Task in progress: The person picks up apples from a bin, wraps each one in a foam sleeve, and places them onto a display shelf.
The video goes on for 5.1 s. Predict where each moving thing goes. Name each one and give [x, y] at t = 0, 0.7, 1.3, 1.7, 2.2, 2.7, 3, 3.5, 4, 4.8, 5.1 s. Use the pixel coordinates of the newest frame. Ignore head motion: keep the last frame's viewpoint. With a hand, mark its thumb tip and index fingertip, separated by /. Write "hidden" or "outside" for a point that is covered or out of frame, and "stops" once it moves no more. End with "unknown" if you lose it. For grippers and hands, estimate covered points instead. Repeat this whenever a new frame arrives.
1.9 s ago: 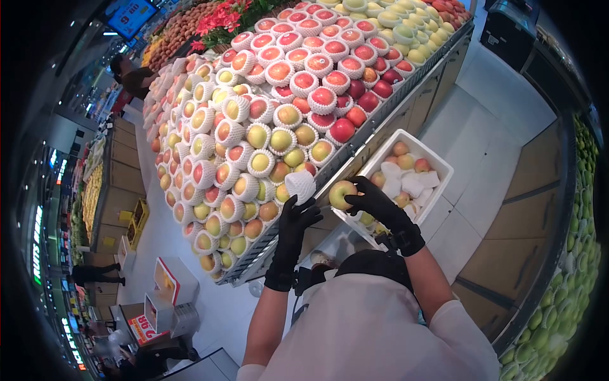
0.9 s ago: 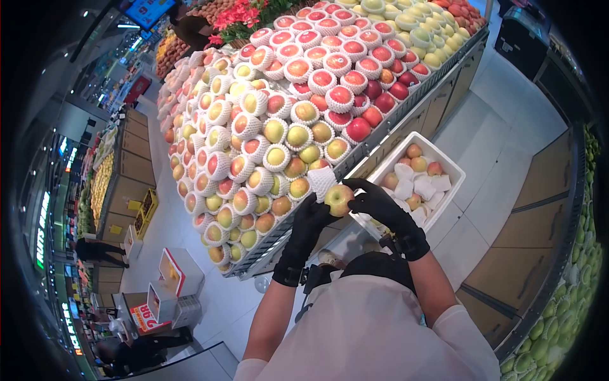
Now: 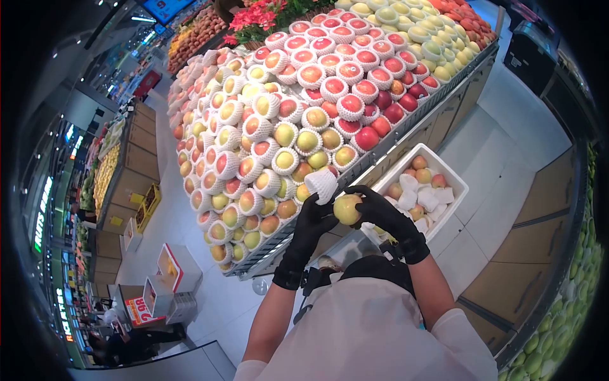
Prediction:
yellow-red apple: [347, 209] [341, 211] [336, 209] [336, 208] [343, 202] [345, 198] [337, 206] [329, 211] [338, 199] [335, 193] [328, 197]
white foam net sleeve: [322, 185] [328, 188] [320, 187] [310, 182] [307, 186] [316, 202] [320, 196] [328, 190] [331, 189] [326, 190] [325, 195]
left hand: [333, 218]/[325, 195] [329, 212]/[335, 201] [327, 216]/[327, 201] [324, 217]/[312, 193] [304, 202]/[308, 194] [315, 210]/[310, 203] [325, 209]/[318, 194] [335, 211]/[330, 189] [327, 212]/[330, 187] [334, 207]/[328, 189] [322, 204]/[321, 191]
right hand: [357, 205]/[348, 192] [355, 196]/[346, 202] [347, 200]/[343, 194] [340, 219]/[340, 186] [341, 217]/[343, 179] [344, 211]/[347, 176] [336, 219]/[338, 182] [329, 225]/[329, 188] [333, 214]/[349, 176] [332, 205]/[340, 173] [340, 198]/[345, 170]

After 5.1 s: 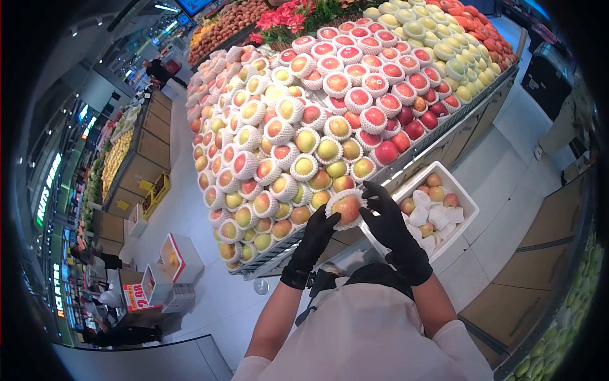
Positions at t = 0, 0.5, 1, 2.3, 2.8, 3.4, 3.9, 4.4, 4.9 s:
yellow-red apple: [346, 209] [343, 213] [338, 212] [344, 219] [341, 221] [343, 215] [341, 212] [343, 215] [316, 220]
white foam net sleeve: [344, 207] [342, 213] [338, 213] [344, 220] [341, 222] [343, 216] [343, 215] [348, 215] [314, 220]
left hand: [340, 215]/[339, 202] [345, 221]/[340, 203] [331, 215]/[334, 204] [322, 211]/[334, 206] [322, 211]/[333, 206] [340, 236]/[332, 200] [329, 222]/[328, 205] [329, 219]/[331, 205] [300, 215]/[318, 204]
right hand: [359, 211]/[366, 185] [362, 209]/[364, 203] [352, 216]/[356, 196] [339, 237]/[344, 202] [338, 233]/[342, 204] [342, 233]/[343, 200] [341, 232]/[344, 197] [343, 234]/[345, 200] [346, 239]/[349, 197]

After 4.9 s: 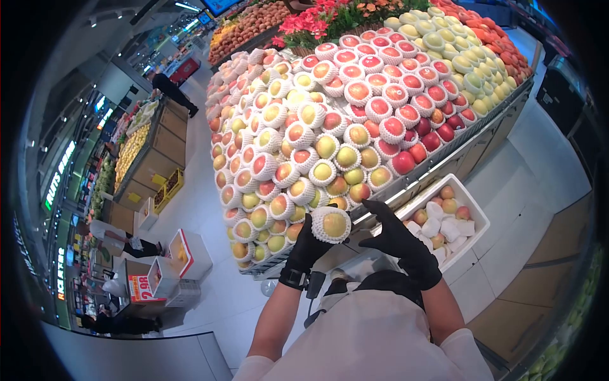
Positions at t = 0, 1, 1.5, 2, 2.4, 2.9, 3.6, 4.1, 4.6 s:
yellow-red apple: [333, 225] [359, 224] [345, 229] [336, 236] [321, 220] [294, 198] [272, 158] [267, 149] [272, 150]
white foam net sleeve: [330, 225] [363, 225] [345, 230] [333, 237] [319, 222] [292, 199] [269, 160] [265, 151] [270, 152]
left hand: [317, 219]/[335, 209] [364, 252]/[356, 212] [353, 248]/[340, 217] [339, 256]/[333, 223] [302, 244]/[296, 221] [251, 226]/[254, 217] [235, 213]/[237, 205] [249, 185]/[233, 168] [265, 171]/[246, 156]
right hand: [362, 245]/[366, 203] [359, 242]/[366, 207] [352, 249]/[352, 210] [332, 250]/[331, 223] [320, 231]/[320, 208] [296, 208]/[292, 182] [267, 172]/[275, 146] [273, 161]/[262, 137] [278, 159]/[265, 139]

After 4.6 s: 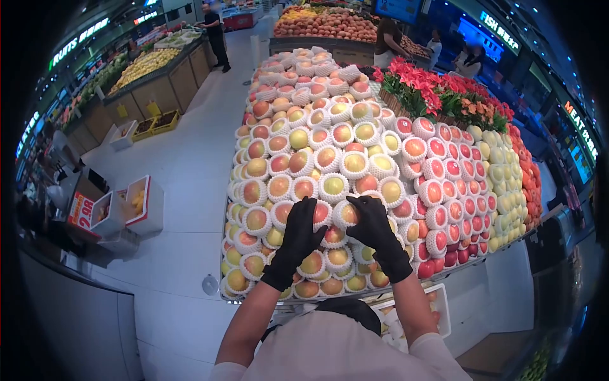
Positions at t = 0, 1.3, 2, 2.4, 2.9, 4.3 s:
yellow-red apple: [349, 214] [350, 210] [348, 212] [347, 212] [347, 212] [358, 202]
white foam net sleeve: [345, 215] [350, 211] [348, 213] [347, 213] [348, 213] [357, 204]
left hand: [324, 227]/[315, 200] [356, 225]/[347, 199] [356, 226]/[347, 201] [348, 226]/[345, 201] [349, 231]/[340, 197] [288, 253]/[282, 240]
right hand: [349, 227]/[350, 200] [373, 216]/[369, 193] [365, 218]/[363, 193] [369, 216]/[366, 191] [370, 218]/[372, 189] [373, 262]/[378, 273]

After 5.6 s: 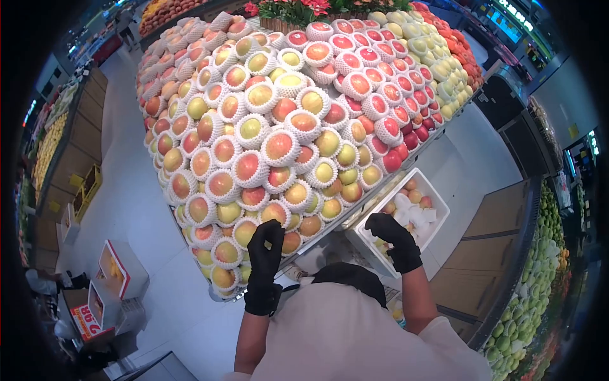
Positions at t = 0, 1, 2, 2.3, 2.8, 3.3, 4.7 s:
white foam net sleeve: hidden [404, 217] [403, 219] [400, 209] [387, 221] [386, 224] [332, 257]
left hand: [282, 232]/[277, 225] [345, 235]/[343, 228] [359, 247]/[357, 240] [380, 242]/[383, 234] [383, 231]/[378, 226] [378, 233]/[380, 220] [329, 272]/[324, 263]
right hand: [371, 224]/[368, 227] [388, 257]/[390, 258] [409, 223]/[409, 221] [409, 218]/[405, 210] [400, 226]/[395, 222] [399, 226]/[397, 218] [406, 197]/[418, 193]

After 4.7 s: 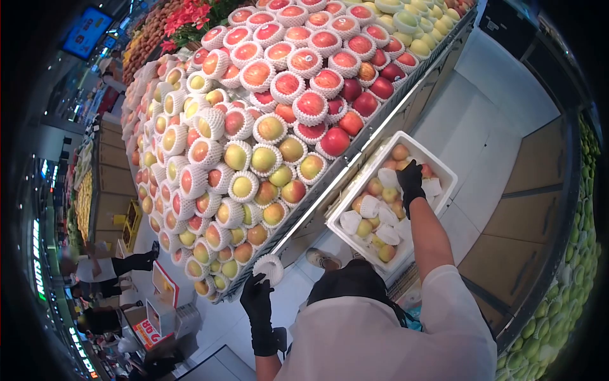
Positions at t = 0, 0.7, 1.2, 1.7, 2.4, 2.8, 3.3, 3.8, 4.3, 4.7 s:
white foam net sleeve: [267, 270] [266, 259] [261, 252] [237, 253] [193, 256] [182, 252] [176, 241] [185, 236] [186, 241] [189, 243]
yellow-red apple: [403, 165] [408, 172] [381, 177] [302, 198] [205, 238] [195, 250] [191, 256] [188, 268] [192, 261] [193, 267]
left hand: [267, 283]/[262, 275] [263, 272]/[263, 267] [261, 270]/[258, 258] [244, 271]/[238, 262] [203, 272]/[195, 265] [197, 272]/[185, 262] [198, 273]/[178, 252] [197, 268]/[188, 247] [197, 267]/[192, 249] [197, 272]/[196, 253]
right hand: [396, 170]/[412, 162] [399, 175]/[411, 165] [373, 187]/[381, 165] [300, 210]/[306, 179] [222, 248]/[209, 214] [209, 260]/[200, 227] [199, 262]/[201, 237] [193, 274]/[198, 257] [198, 266]/[201, 245] [202, 268]/[205, 251]

